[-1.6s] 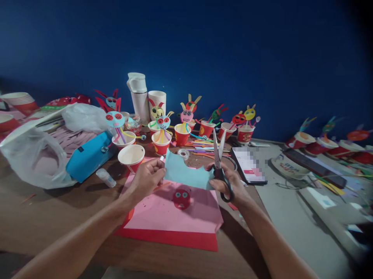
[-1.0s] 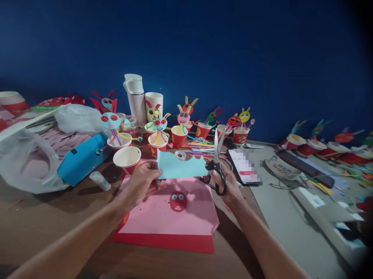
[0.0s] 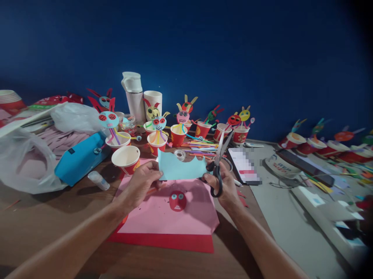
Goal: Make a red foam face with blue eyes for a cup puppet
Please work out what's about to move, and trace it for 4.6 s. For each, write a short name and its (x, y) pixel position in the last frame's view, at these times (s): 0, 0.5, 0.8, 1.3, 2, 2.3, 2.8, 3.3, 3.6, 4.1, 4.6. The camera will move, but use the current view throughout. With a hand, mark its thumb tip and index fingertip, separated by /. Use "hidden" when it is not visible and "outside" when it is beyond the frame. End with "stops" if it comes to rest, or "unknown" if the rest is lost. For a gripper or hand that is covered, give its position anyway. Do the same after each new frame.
black-handled scissors: (216, 164) (220, 163) (199, 181) (185, 191) (182, 196) (182, 196) (182, 194) stops
light blue paper piece: (181, 168) (181, 166) (164, 148) (152, 149) (169, 163) (169, 164) (168, 163) (170, 162) (167, 164) (170, 165) (171, 165)
left hand: (166, 173)/(163, 171) (168, 173)/(164, 172) (157, 161)/(152, 163) (155, 159)/(150, 161) (169, 174)/(167, 174) (170, 174)/(167, 174) (169, 174)/(164, 176) (169, 174)/(167, 174) (167, 171)/(167, 176) (167, 173)/(165, 178) (168, 173)/(164, 179)
right hand: (205, 174)/(207, 166) (208, 170)/(211, 163) (193, 188)/(193, 179) (181, 207)/(181, 199) (179, 211)/(176, 202) (178, 212)/(177, 202) (177, 211)/(178, 201) (176, 211)/(178, 199) (176, 212)/(177, 198) (177, 212)/(178, 200) (177, 207)/(177, 200)

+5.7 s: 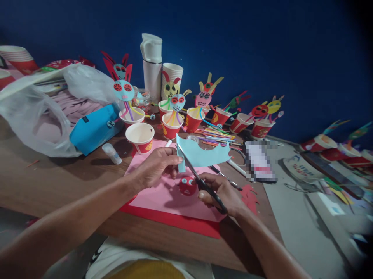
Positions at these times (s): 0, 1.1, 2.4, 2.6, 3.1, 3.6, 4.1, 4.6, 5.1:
black-handled scissors: (199, 180) (200, 179) (217, 165) (211, 164) (208, 168) (204, 169) (206, 167) (212, 165) (206, 165)
light blue paper piece: (199, 155) (193, 159) (192, 170) (194, 169) (193, 168) (185, 168) (188, 167) stops
left hand: (183, 160)/(182, 163) (182, 160)/(178, 164) (186, 160)/(181, 165) (193, 166)/(189, 171) (201, 175)/(196, 181) (168, 161)/(167, 166) (178, 166)/(174, 171) (179, 163)/(180, 161) (176, 163)/(180, 163)
right hand: (195, 195)/(191, 185) (196, 198)/(195, 187) (210, 178)/(206, 165) (200, 182)/(204, 163) (197, 182)/(200, 166) (201, 179)/(200, 166) (203, 178)/(202, 164) (207, 175)/(207, 161) (205, 175)/(204, 162)

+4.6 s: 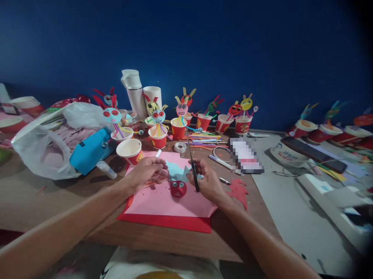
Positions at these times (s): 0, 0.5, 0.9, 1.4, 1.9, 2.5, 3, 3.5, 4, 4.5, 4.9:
black-handled scissors: (193, 165) (191, 166) (190, 166) (191, 165) (192, 163) (192, 163) (191, 164) (202, 154) (198, 160) (193, 167) (191, 168)
light blue paper piece: (177, 170) (177, 171) (179, 170) (181, 168) (184, 165) (185, 165) (186, 165) (181, 158) (177, 153) (165, 141) (170, 145)
left hand: (164, 168)/(166, 166) (163, 169)/(167, 169) (172, 170)/(172, 169) (179, 172)/(176, 176) (183, 173)/(182, 178) (183, 173)/(184, 178) (184, 175)/(185, 179) (178, 164)/(172, 167) (171, 156)/(163, 161) (161, 148)/(154, 154) (166, 152)/(158, 158)
right hand: (189, 174)/(188, 163) (191, 175)/(188, 164) (190, 176)/(188, 166) (189, 175)/(187, 164) (189, 174)/(188, 161) (189, 173)/(188, 161) (189, 174)/(187, 162) (193, 166)/(197, 155) (192, 169)/(195, 160) (199, 174)/(196, 166) (199, 178)/(193, 168)

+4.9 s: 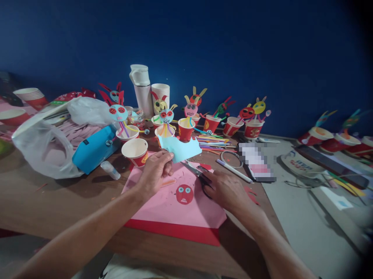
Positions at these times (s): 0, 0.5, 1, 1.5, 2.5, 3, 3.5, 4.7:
black-handled scissors: (200, 174) (219, 182) (219, 182) (219, 182) (219, 182) (219, 182) (219, 182) hidden
light blue paper piece: (181, 149) (188, 157) (198, 167) (204, 168) (203, 167) (201, 168) (200, 169) (194, 162)
left hand: (176, 156)/(167, 162) (182, 162)/(175, 169) (188, 170)/(183, 178) (190, 173)/(186, 180) (190, 173)/(186, 179) (190, 172)/(184, 179) (190, 172)/(184, 180) (183, 165)/(177, 173)
right hand: (208, 184)/(202, 173) (193, 178)/(188, 178) (193, 177)/(191, 187) (192, 177)/(194, 191) (192, 179)/(194, 191) (191, 180)/(192, 190) (191, 180)/(192, 191) (196, 177)/(193, 182)

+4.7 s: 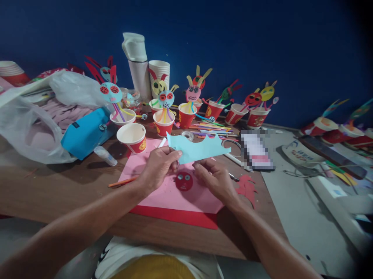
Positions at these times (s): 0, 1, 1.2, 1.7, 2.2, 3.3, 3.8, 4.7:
black-handled scissors: hidden (201, 168) (201, 168) (209, 164) (211, 152) (215, 154) (216, 154) (194, 166)
light blue paper piece: (195, 149) (180, 138) (180, 138) (167, 123) (186, 141) (196, 151) (196, 151) (165, 128)
left hand: (183, 153)/(177, 160) (173, 143)/(168, 152) (173, 142)/(168, 151) (160, 130)/(153, 140) (182, 146)/(175, 157) (194, 160)/(190, 167) (195, 163)/(190, 167) (168, 136)/(163, 143)
right hand: (196, 165)/(193, 170) (210, 174)/(208, 167) (209, 173)/(208, 165) (218, 169)/(207, 164) (197, 164)/(196, 160) (197, 166)/(201, 154) (197, 166)/(201, 154) (192, 175)/(186, 168)

